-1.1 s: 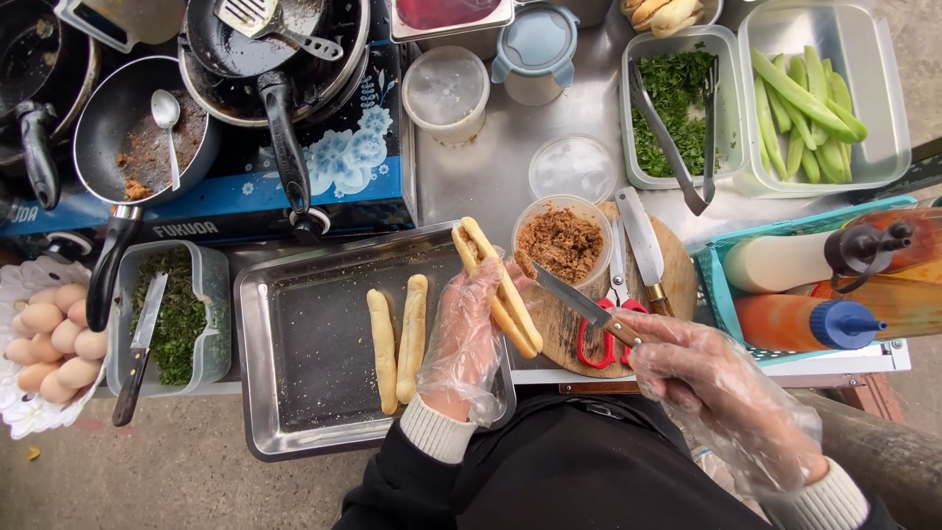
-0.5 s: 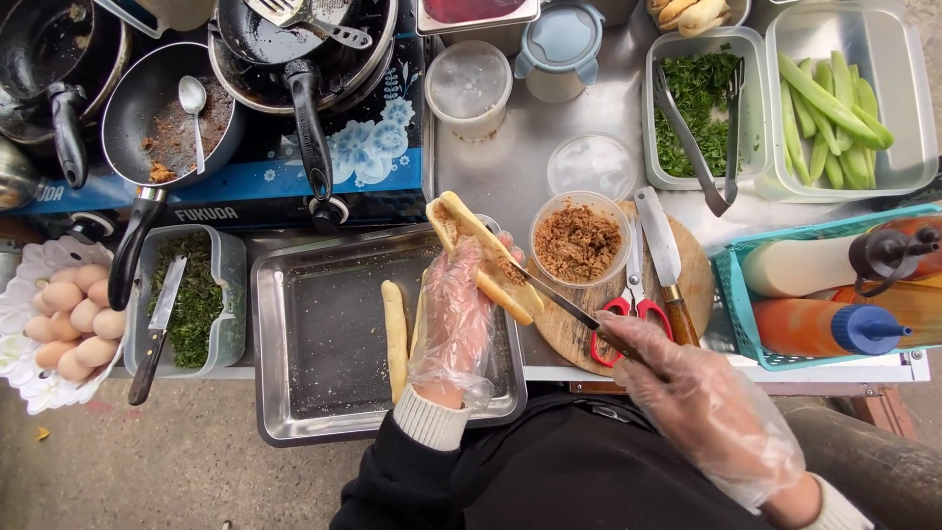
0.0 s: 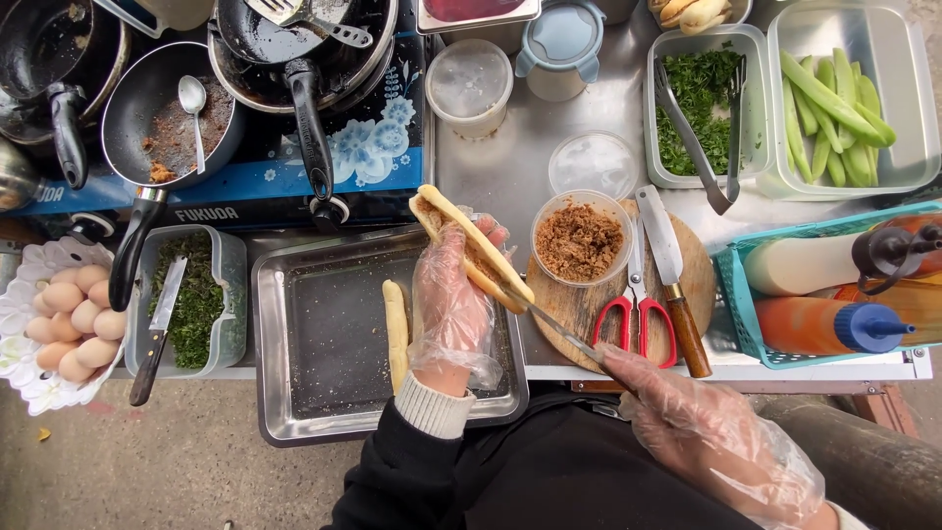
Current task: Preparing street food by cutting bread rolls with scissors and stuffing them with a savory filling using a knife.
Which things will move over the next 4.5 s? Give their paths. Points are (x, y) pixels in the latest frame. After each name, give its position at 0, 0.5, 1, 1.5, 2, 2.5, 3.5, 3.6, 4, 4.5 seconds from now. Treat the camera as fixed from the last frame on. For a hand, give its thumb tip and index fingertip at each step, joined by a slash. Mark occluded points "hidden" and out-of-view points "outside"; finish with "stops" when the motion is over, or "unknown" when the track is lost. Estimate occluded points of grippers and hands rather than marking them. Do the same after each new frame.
split bread roll with filling: (473, 249) (481, 246) (491, 239) (486, 253) (516, 266) (495, 248) (474, 220) (478, 218) (479, 211) (506, 211)
small wooden-handled spreading knife: (592, 353) (593, 346) (568, 351) (629, 292) (631, 297) (629, 330) (617, 348) (613, 344) (602, 337) (588, 292)
left hand: (456, 224)/(470, 217) (463, 226)/(479, 216) (495, 255)/(489, 213) (510, 257)/(498, 235) (533, 266)/(533, 246) (509, 249)/(511, 236) (478, 220)/(482, 207) (483, 219)/(485, 206) (484, 212)/(485, 195) (468, 213)/(498, 187)
right hand: (633, 406)/(605, 350) (598, 379)/(585, 322) (574, 393)/(565, 327) (657, 330)/(647, 287) (637, 317)/(617, 292) (676, 365)/(643, 328) (647, 405)/(630, 347) (637, 393)/(621, 334) (622, 380)/(610, 328) (612, 344)/(600, 291)

